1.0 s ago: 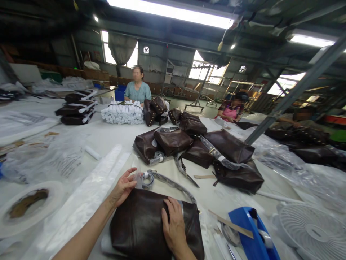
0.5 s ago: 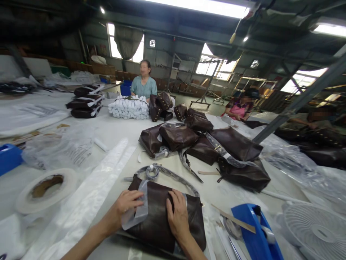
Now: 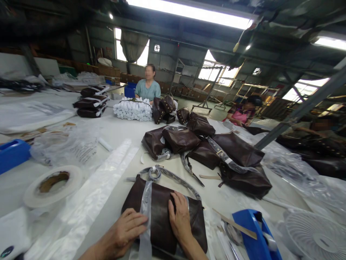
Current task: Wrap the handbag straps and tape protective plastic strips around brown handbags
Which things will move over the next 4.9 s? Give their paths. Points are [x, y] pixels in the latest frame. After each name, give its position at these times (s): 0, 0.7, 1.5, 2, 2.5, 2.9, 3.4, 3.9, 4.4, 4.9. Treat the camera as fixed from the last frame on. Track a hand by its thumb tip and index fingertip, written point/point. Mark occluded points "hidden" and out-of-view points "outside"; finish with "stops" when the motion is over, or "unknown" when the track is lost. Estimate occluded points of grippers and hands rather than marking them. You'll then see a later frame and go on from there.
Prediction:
clear plastic strip: [145, 219] [139, 212] [142, 212] [138, 214] [136, 217] [135, 221] [137, 218] [136, 215] [135, 217] [133, 219]
left hand: [134, 233]/[146, 231] [129, 232]/[136, 229] [128, 245]/[134, 241] [125, 238]/[135, 233] [125, 242]/[134, 239] [125, 242]/[135, 241] [140, 193]/[145, 184] [142, 192]/[144, 184] [140, 193]/[144, 185] [140, 194]/[143, 184]
right hand: [171, 202]/[170, 193] [154, 180]/[152, 183] [148, 181]/[146, 187] [145, 181]/[145, 187] [148, 195]/[140, 192] [148, 204]/[137, 196] [148, 204]/[140, 200] [145, 183]/[141, 185] [150, 191]/[142, 190] [141, 214]/[134, 206]

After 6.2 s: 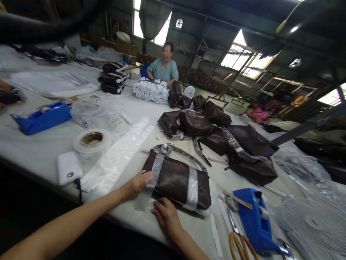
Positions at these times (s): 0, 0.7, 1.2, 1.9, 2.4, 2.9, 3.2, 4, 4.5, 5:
clear plastic strip: [152, 179] [158, 183] [158, 183] [155, 185] [155, 180] stops
left hand: [143, 183]/[154, 178] [151, 185]/[162, 181] [152, 192]/[161, 190] [150, 192]/[159, 190] [150, 197]/[158, 190] [152, 190]/[158, 189] [152, 190]/[159, 188] [152, 192]/[159, 189] stops
right hand: [155, 209]/[154, 204] [157, 218]/[151, 218] [153, 225]/[148, 225] [153, 216]/[145, 205] [153, 194]/[153, 179] [156, 190]/[152, 178] [152, 213]/[151, 197] [155, 206]/[149, 203] [156, 203]/[152, 201] [155, 220]/[145, 216]

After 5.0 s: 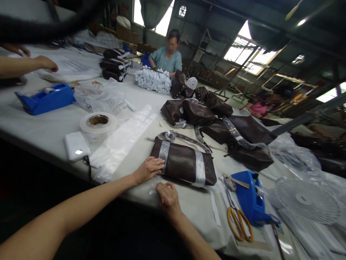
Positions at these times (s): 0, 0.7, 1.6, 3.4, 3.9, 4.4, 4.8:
smartphone: [283, 241] [283, 241] hidden hidden [309, 244] [305, 236] [310, 205]
left hand: [160, 171]/[165, 167] [158, 172]/[166, 170] [162, 164]/[160, 159] unknown
right hand: [163, 192]/[154, 189] [170, 168]/[165, 170] [167, 158]/[167, 160] unknown

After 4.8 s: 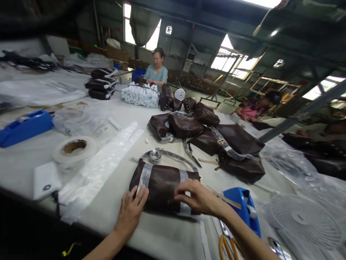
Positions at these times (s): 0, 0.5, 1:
right hand: [176, 197]/[176, 200] [147, 177]/[144, 179] [145, 177]/[142, 168]

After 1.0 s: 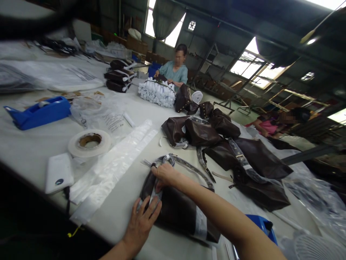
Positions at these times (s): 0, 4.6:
clear plastic strip: [155, 191] [143, 110]
left hand: [153, 214]/[161, 203] [135, 155]/[133, 157]
right hand: [159, 188]/[156, 176] [193, 224]/[197, 216]

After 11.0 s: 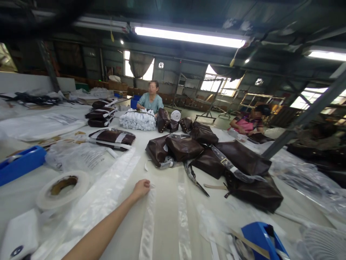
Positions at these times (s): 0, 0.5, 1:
clear plastic strip: [148, 222] [148, 216] [144, 233]

